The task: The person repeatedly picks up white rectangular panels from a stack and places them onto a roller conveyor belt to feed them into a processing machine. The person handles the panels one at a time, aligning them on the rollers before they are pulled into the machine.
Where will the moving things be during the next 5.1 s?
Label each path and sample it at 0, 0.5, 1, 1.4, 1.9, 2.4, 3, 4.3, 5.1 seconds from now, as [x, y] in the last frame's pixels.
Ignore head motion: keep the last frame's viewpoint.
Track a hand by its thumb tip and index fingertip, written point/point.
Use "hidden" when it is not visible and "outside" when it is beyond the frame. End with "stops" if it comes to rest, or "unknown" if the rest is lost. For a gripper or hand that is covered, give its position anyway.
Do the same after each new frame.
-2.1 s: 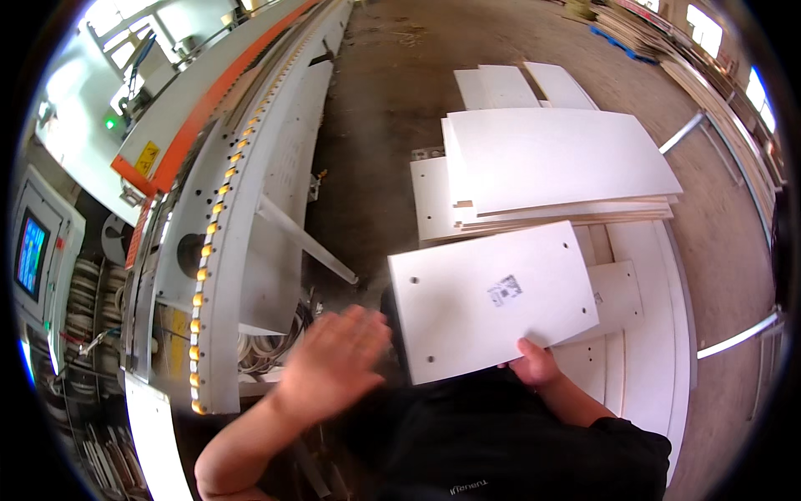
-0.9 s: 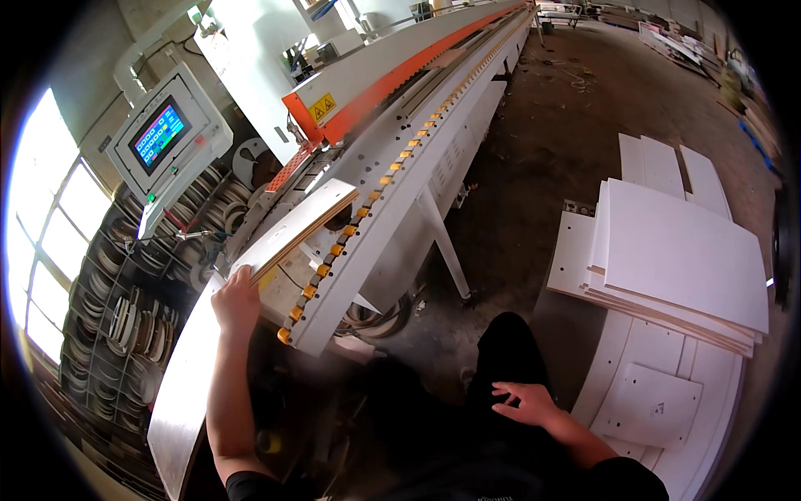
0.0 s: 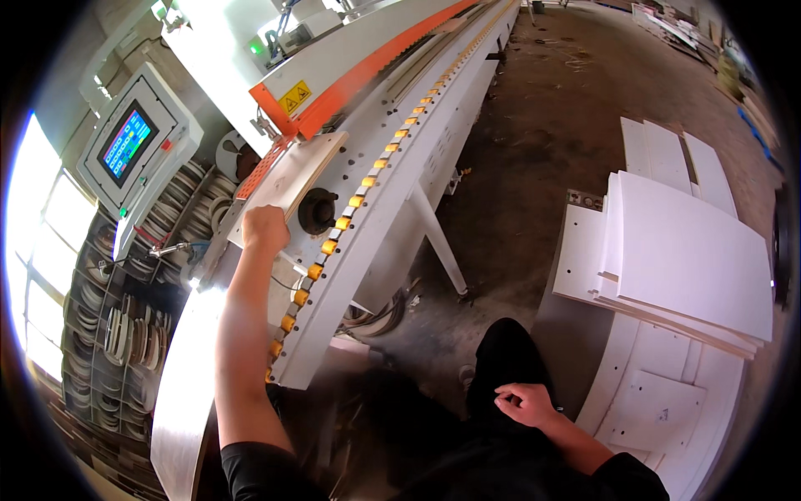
small white panel with holes and label: [657, 413] [657, 413] [656, 412] [660, 413] [633, 401] [533, 374] [343, 303] [298, 174] [367, 117]
left hand: [280, 228]/[273, 228] [351, 201]/[349, 181] [351, 218]/[352, 186] [354, 221]/[352, 189] [402, 312]/[417, 269] [444, 417]/[460, 398] [240, 350]/[241, 337] [286, 228]/[275, 219] [429, 418]/[434, 403]
right hand: [499, 402]/[500, 392] [633, 409]/[632, 408] [665, 442]/[659, 442] [670, 436]/[663, 437] [632, 435]/[631, 422] [553, 410]/[553, 379] [475, 409]/[466, 389] [498, 392]/[499, 384] [644, 289]/[632, 300]

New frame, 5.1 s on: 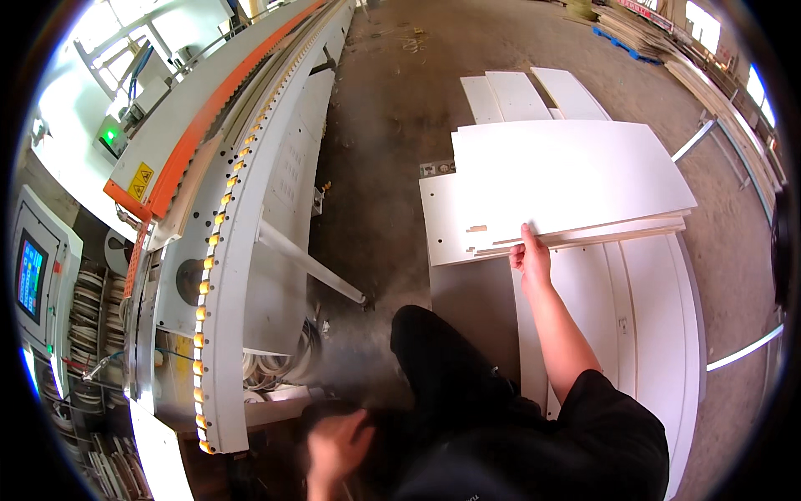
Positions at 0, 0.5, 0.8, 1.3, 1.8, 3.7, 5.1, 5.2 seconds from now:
large plain white panel: [573, 175] [563, 216] [544, 239] [512, 271] [335, 348] [165, 396] [193, 215] [193, 215]
grooved white panel with holes and label: hidden [520, 148] [520, 148] [520, 148] [520, 148] [520, 148] [567, 200] [563, 203]
left hand: [369, 431]/[364, 416] [441, 388]/[444, 374] [464, 353]/[468, 334] [409, 416]/[417, 390] outside/[315, 495] outside/[254, 497] [432, 399]/[434, 395] [442, 394]/[443, 390]
right hand: [525, 226]/[518, 241] [507, 302]/[506, 316] [536, 326]/[517, 327] [631, 284]/[616, 269] [515, 293]/[484, 280] [224, 360]/[217, 292] [495, 273]/[497, 252] [485, 281]/[491, 254]

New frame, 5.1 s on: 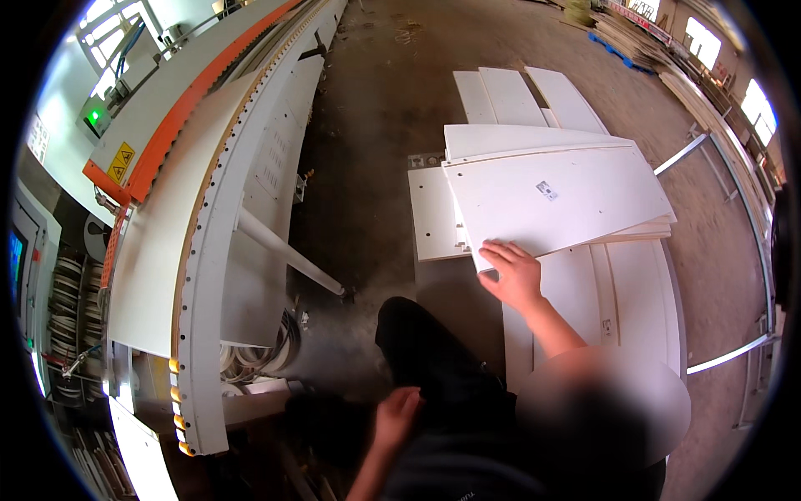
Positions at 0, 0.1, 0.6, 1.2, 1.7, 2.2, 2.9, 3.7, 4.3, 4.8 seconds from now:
grooved white panel with holes and label: [561, 200] [558, 204] [553, 204] [555, 206] [555, 206] [555, 206] [555, 206] [523, 262] [387, 331] [179, 457]
left hand: [417, 397]/[419, 394] [426, 392]/[428, 389] [409, 399]/[413, 400] [408, 397]/[412, 396] [406, 399]/[409, 400] [406, 396]/[410, 400] [406, 398]/[409, 401] [415, 353]/[423, 339] [317, 482]/[294, 455] outside
right hand: [483, 271]/[486, 250] [473, 278]/[481, 252] [462, 235]/[474, 213] [476, 214]/[478, 214] [466, 267]/[468, 264] [473, 212]/[476, 208] [479, 304]/[479, 313] [547, 298]/[533, 293] [555, 291]/[529, 278] [276, 341]/[268, 323]

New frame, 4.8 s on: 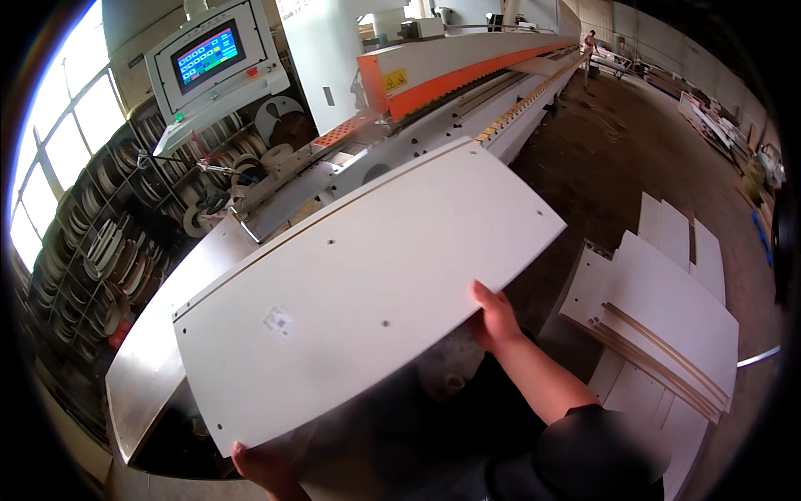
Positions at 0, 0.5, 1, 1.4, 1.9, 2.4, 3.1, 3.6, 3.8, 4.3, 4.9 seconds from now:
grooved white panel with holes and label: [357, 288] [244, 262] [267, 240] [294, 227] [324, 193] [499, 102] stops
large plain white panel: [670, 307] [670, 307] [670, 307] [670, 307] [670, 307] [670, 307] [679, 308] [642, 331] [635, 338] [587, 339] [411, 290]
left hand: [237, 443]/[241, 415] [198, 411]/[214, 398] [196, 376]/[215, 379] [219, 350]/[239, 351] [278, 295]/[293, 305] [407, 388]/[408, 391] [429, 390]/[426, 390] [526, 374]/[533, 374] [528, 380]/[534, 377] [457, 392]/[468, 385] [258, 451]/[268, 424]
right hand: [472, 282]/[460, 270] [384, 256]/[392, 237] [353, 245]/[377, 203] [378, 209]/[402, 180] [462, 222]/[459, 211] [603, 322]/[590, 327] [625, 313]/[612, 322] [564, 382]/[548, 392] [601, 389]/[584, 387] [657, 394]/[651, 377] [552, 299]/[530, 287]

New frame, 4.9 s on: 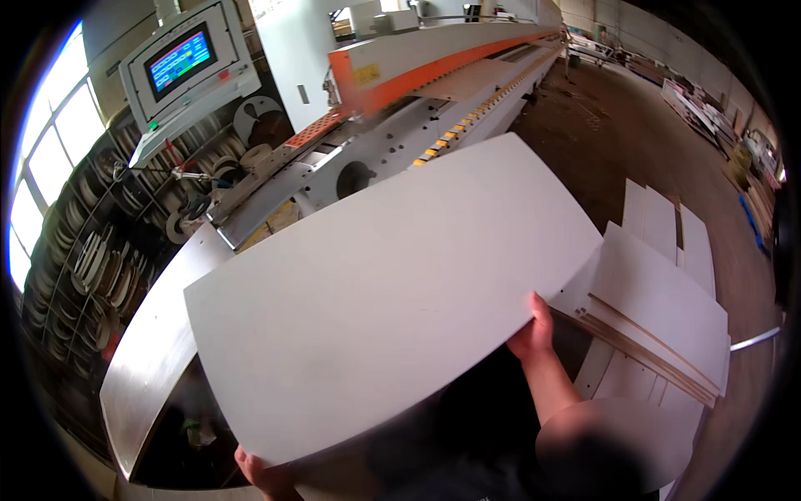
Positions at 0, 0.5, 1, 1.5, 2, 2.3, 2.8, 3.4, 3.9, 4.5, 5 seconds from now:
large plain white panel: [382, 294] [239, 268] [230, 270] [240, 252] [264, 239] [275, 221] [337, 186] [482, 84] stops
large plain white panel: [661, 301] [661, 301] [661, 301] [661, 301] [661, 301] [661, 301] [661, 301] [661, 303] [649, 331] [638, 340] [607, 353]
left hand: [248, 462]/[254, 434] [171, 459]/[176, 438] [179, 460]/[172, 441] [177, 445]/[171, 425] [192, 421]/[187, 402] [211, 382]/[203, 367] [263, 341]/[253, 323] [458, 418]/[459, 414] [461, 422]/[461, 417] [485, 406]/[486, 401] [506, 390]/[511, 385]
right hand: [532, 294]/[509, 282] [360, 248]/[363, 253] [331, 299]/[348, 238] [320, 285]/[347, 224] [343, 244]/[375, 193] [388, 216]/[400, 185] [526, 275]/[538, 260] [584, 295]/[600, 291] [601, 379]/[614, 371] [615, 375]/[610, 372] [637, 407]/[630, 393]

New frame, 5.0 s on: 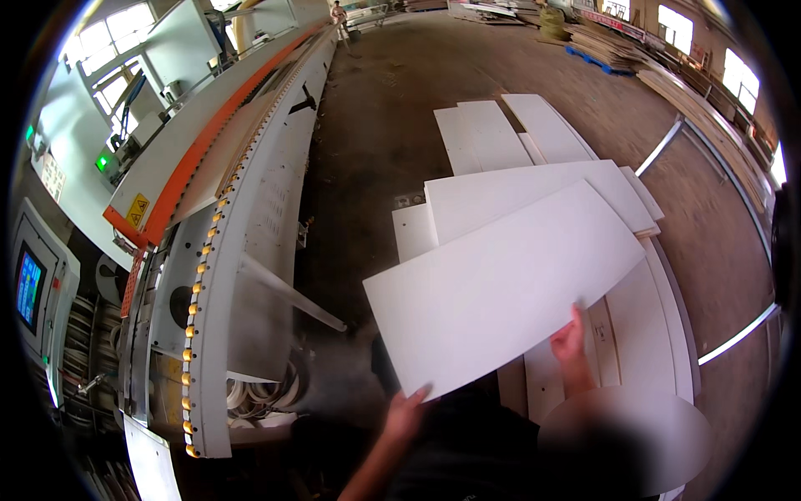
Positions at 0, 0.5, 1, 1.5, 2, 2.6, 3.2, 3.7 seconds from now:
large plain white panel: [503, 286] [375, 353] [212, 435] [154, 445] [146, 446] [147, 423] [149, 382] [162, 331]
left hand: [422, 389]/[426, 379] [325, 477]/[329, 462] outside outside outside outside outside [212, 476]/[202, 464]
right hand: [574, 306]/[558, 299] [543, 304]/[521, 294] [352, 315]/[332, 315] [206, 358]/[219, 361] [222, 428]/[197, 382] [202, 410]/[185, 355] [216, 330]/[210, 302] [418, 296]/[415, 302]

